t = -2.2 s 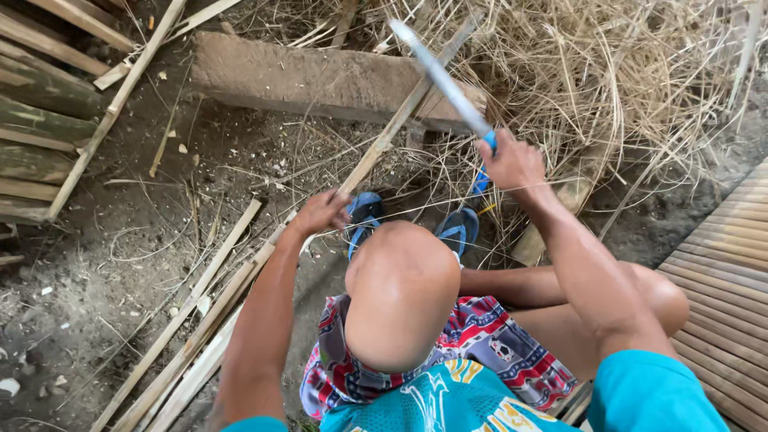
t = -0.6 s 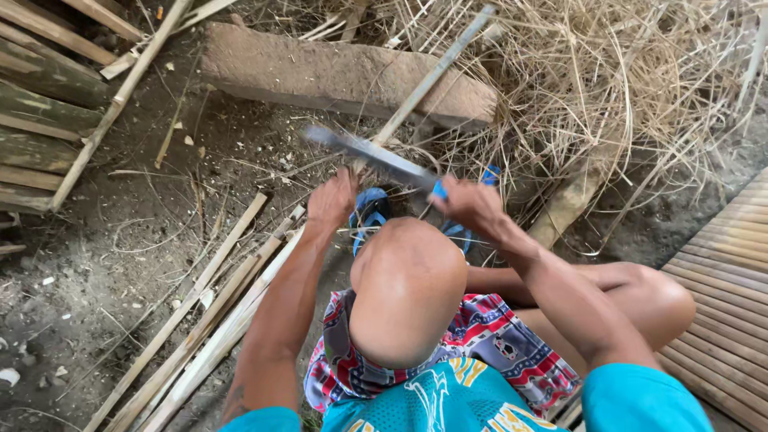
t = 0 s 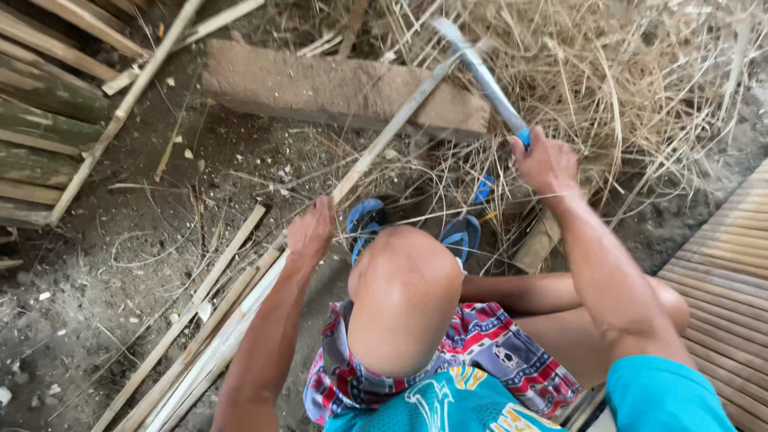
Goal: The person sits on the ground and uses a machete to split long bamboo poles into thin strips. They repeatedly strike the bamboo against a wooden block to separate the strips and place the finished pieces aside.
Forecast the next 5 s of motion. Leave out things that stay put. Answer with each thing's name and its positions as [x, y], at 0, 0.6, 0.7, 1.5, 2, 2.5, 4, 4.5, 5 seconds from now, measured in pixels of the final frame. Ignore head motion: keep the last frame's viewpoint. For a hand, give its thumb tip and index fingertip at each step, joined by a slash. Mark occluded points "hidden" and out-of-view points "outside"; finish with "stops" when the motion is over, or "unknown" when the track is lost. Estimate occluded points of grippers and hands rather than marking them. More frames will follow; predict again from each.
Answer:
machete with blue handle: [490, 89] [400, 146] [419, 130] [447, 85] [460, 82] [396, 104] [381, 75] [390, 84] [450, 70]
thin tan bamboo strip: [306, 230] [333, 204] [326, 207] [296, 227] [280, 243] [210, 297] [138, 371] [138, 371] hidden
bunch of thin bamboo shavings: hidden hidden hidden hidden hidden hidden [320, 188] [326, 187] [320, 18]
left hand: [329, 205]/[324, 205] [359, 173]/[351, 177] [352, 180]/[345, 184] [326, 198]/[324, 197] [371, 165]/[362, 147] [304, 190]/[298, 186] [304, 197]/[272, 154] [306, 212]/[303, 204] [324, 56]/[325, 60]
right hand: [509, 134]/[530, 139] [439, 192]/[458, 187] [460, 175]/[482, 172] [475, 147]/[497, 152] [474, 145]/[493, 144] [428, 159]/[440, 152] [388, 147]/[393, 147] [393, 146]/[399, 154] [439, 161]/[437, 151]

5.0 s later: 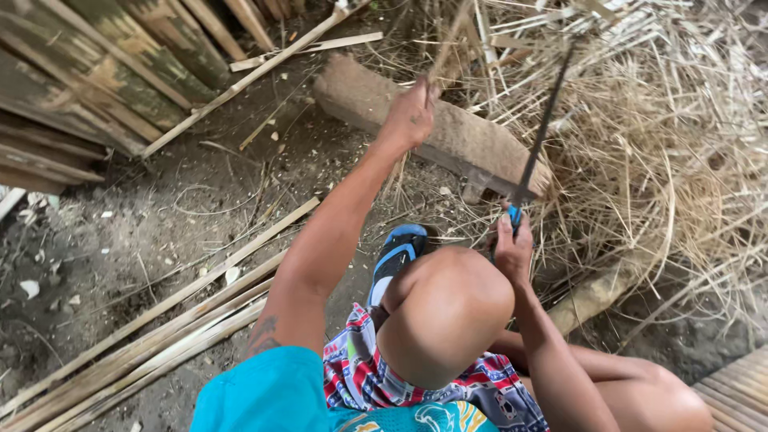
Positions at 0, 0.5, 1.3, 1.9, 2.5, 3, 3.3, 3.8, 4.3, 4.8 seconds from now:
machete with blue handle: [538, 142] [482, 175] [501, 168] [409, 111] [388, 43] [372, 49] [371, 48] [453, 92] [535, 167] [507, 152]
long pale bamboo strip with nodes: [258, 72] [258, 72] [258, 72] [258, 72] [258, 72] outside outside [391, 35] [535, 133] [516, 128]
bunch of thin bamboo shavings: [437, 70] [463, 133] hidden hidden hidden hidden hidden hidden hidden hidden
left hand: [429, 99]/[427, 103] [442, 163]/[438, 167] [504, 48]/outside [323, 154]/[323, 134] [293, 46]/[278, 18] [280, 50]/[274, 40] [276, 43]/[261, 29] [354, 91]/[336, 86] [493, 160]/[485, 121] [415, 200]/[407, 205]
right hand: [504, 216]/[503, 207] [489, 204]/[499, 195] [497, 221]/[499, 229] [420, 161]/[431, 169] [387, 115]/[395, 123] [377, 113]/[384, 117] [377, 108]/[383, 112] [452, 162]/[463, 160] [508, 224]/[516, 227] [491, 217]/[503, 222]

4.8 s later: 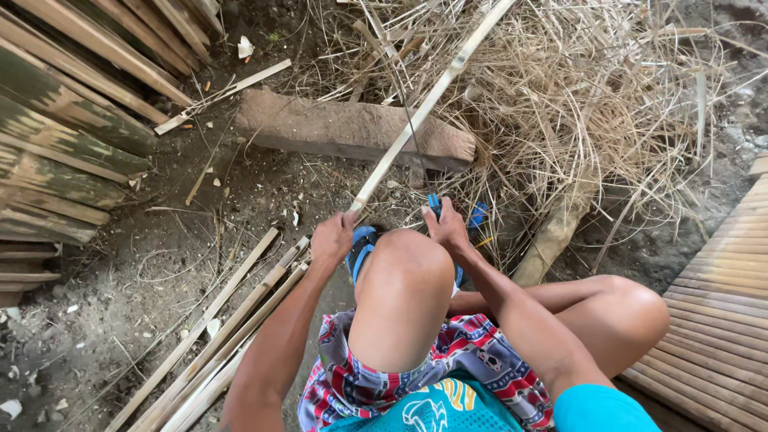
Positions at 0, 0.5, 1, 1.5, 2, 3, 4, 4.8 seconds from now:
machete with blue handle: [416, 146] [430, 155] [385, 188] [410, 158] [413, 151] [384, 172] [430, 133] [429, 141]
long pale bamboo strip with nodes: [414, 124] [425, 132] [405, 155] [397, 159] [392, 158] [365, 194] [341, 206] [338, 219]
left hand: [352, 216]/[348, 223] [390, 186]/[384, 181] [358, 227]/[362, 238] [360, 222]/[362, 234] [350, 235]/[350, 243] [343, 243]/[324, 244] [331, 241]/[318, 243] [337, 238]/[329, 234]
right hand: [424, 209]/[438, 209] [439, 212]/[453, 205] [425, 226]/[439, 220] [438, 211]/[456, 210] [439, 205]/[458, 197] [420, 210]/[435, 208] [460, 172]/[479, 172] [454, 182]/[474, 187]

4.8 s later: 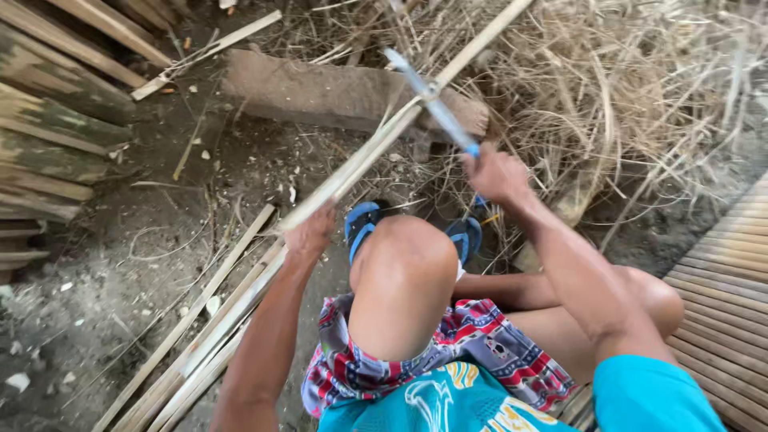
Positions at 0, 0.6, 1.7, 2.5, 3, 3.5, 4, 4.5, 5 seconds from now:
machete with blue handle: [437, 108] [376, 179] [452, 103] [440, 113] [448, 103] [447, 99] [459, 112] [418, 136] [465, 103]
long pale bamboo strip with nodes: [336, 194] [349, 180] [330, 189] [338, 194] [343, 185] [335, 189] [329, 201] [340, 187] [340, 195]
left hand: [335, 213]/[327, 208] [344, 193]/[330, 194] [326, 208]/[306, 200] [331, 204]/[314, 202] [347, 193]/[333, 183] [323, 210]/[311, 201] [315, 223]/[301, 222] [348, 196]/[332, 185] [337, 219]/[336, 201]
right hand: [463, 155]/[484, 160] [420, 208]/[438, 200] [475, 146]/[492, 152] [465, 164]/[484, 168] [464, 155]/[480, 161] [475, 151]/[491, 157] [486, 159]/[504, 164] [460, 173]/[480, 168] [480, 156]/[502, 153]

